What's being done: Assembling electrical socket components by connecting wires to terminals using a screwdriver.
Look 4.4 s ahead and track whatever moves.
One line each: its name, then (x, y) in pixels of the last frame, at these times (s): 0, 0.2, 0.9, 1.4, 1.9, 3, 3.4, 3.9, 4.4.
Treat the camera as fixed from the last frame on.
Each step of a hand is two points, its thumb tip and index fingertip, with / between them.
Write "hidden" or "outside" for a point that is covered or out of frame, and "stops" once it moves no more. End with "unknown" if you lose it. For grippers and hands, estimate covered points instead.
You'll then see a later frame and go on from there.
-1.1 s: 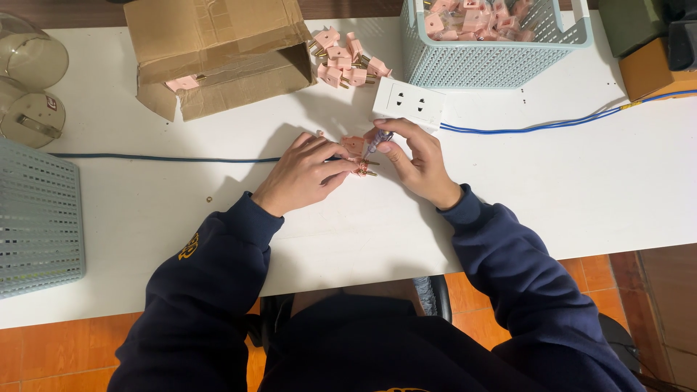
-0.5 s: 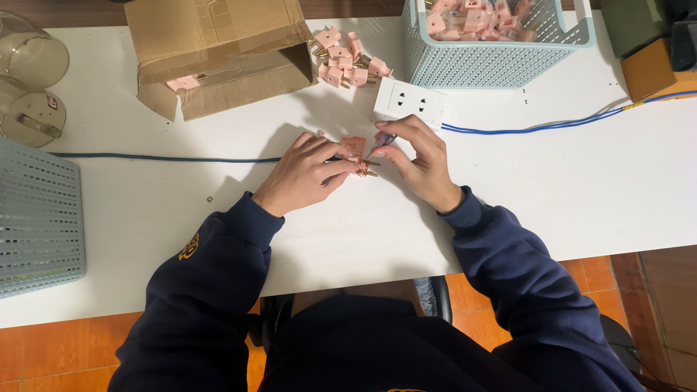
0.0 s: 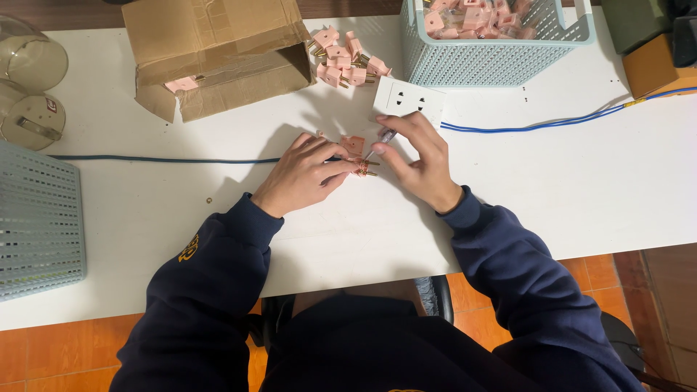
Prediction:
right hand: (374, 145)/(380, 119) (381, 139)/(378, 116) (386, 144)/(374, 123) (376, 152)/(370, 130) (378, 148)/(368, 130) (374, 153)/(372, 133) (384, 147)/(373, 127) (375, 153)/(374, 131) (377, 152)/(378, 130)

